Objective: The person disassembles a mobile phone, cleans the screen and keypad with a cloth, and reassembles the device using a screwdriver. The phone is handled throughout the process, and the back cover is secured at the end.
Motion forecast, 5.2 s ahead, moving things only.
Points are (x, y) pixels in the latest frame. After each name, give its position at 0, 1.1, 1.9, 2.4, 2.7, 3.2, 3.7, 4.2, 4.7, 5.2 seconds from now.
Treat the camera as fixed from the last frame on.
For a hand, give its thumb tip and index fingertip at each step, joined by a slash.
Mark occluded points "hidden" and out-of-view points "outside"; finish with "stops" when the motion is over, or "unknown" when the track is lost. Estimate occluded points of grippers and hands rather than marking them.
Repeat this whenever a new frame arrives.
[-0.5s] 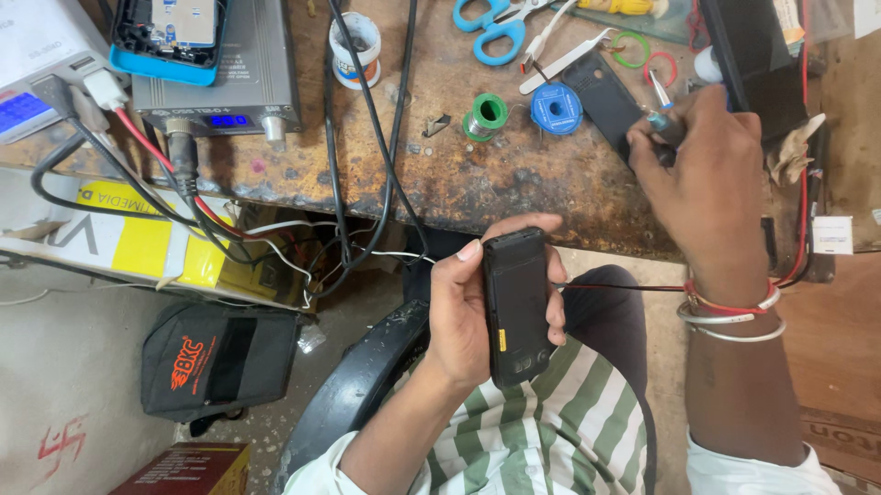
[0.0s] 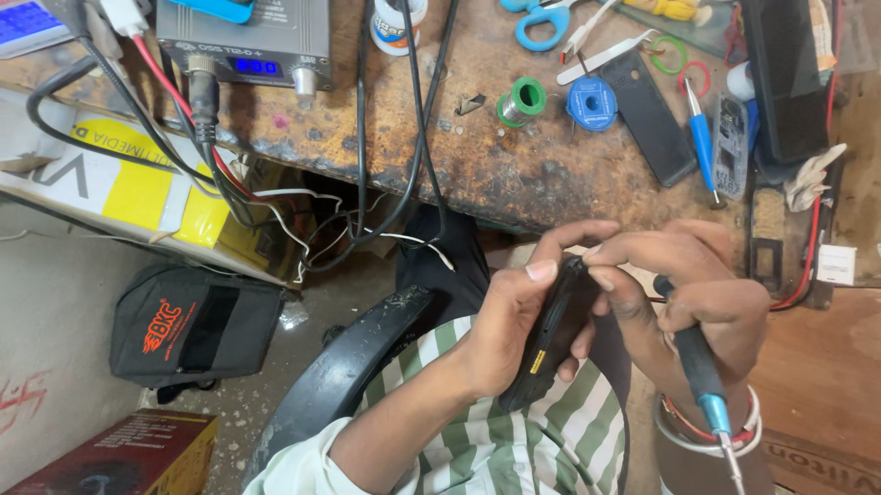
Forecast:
black mobile phone: (548, 334) (547, 322) (547, 321) (552, 312) (550, 315) (547, 316) (549, 307) (568, 279) (561, 294) (561, 295)
black and teal screwdriver: (698, 364) (664, 298) (653, 299) (649, 302) (653, 301) (647, 301) (654, 306) (659, 307) (672, 321) (661, 323)
left hand: (545, 259)/(605, 227) (548, 237)/(614, 239) (551, 239)/(612, 239) (557, 246)/(611, 243) (554, 242)/(606, 247) (553, 245)/(605, 250) (559, 285)/(610, 242) (573, 291)/(618, 250) (584, 318)/(615, 249) (581, 322)/(619, 247)
right hand: (606, 277)/(681, 292) (662, 308)/(693, 287) (651, 315)/(682, 285) (653, 326)/(681, 290) (658, 321)/(688, 288) (651, 322)/(681, 294) (665, 329)/(693, 296) (674, 325)/(690, 296) (648, 331)/(679, 297) (648, 327)/(666, 309)

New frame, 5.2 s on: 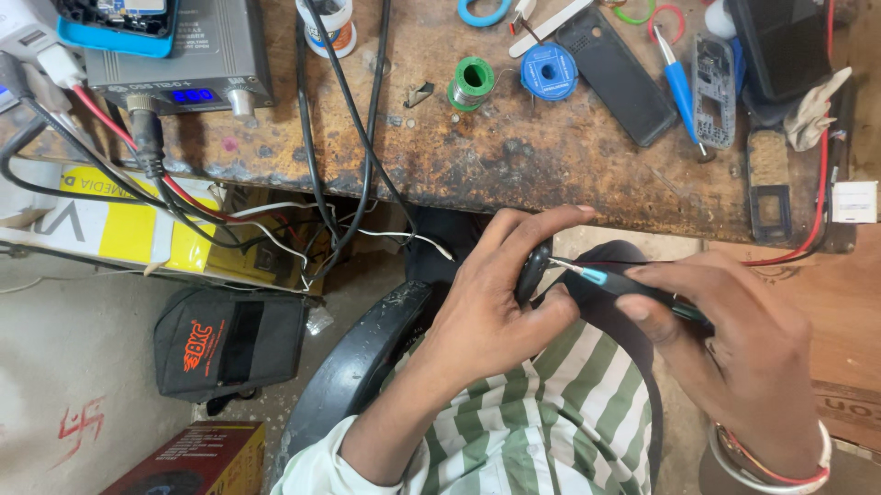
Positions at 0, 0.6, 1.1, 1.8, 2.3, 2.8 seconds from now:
black mobile phone: (531, 272) (537, 276) (538, 275) (558, 250) (504, 218) (505, 223)
black and teal screwdriver: (630, 289) (644, 297) (641, 295) (863, 114) stops
black phone back cover: (617, 78) (617, 78) (617, 78) (617, 78) (633, 61) (509, 219)
left hand: (557, 297)/(582, 213) (560, 299)/(589, 217) (557, 289)/(592, 215) (525, 236)/(498, 190) (528, 249)/(523, 186) (505, 224)/(532, 176)
right hand: (630, 291)/(648, 269) (628, 302)/(651, 270) (629, 304)/(642, 278) (855, 146)/outside (664, 95)/(675, 96) (585, 275)/(594, 254)

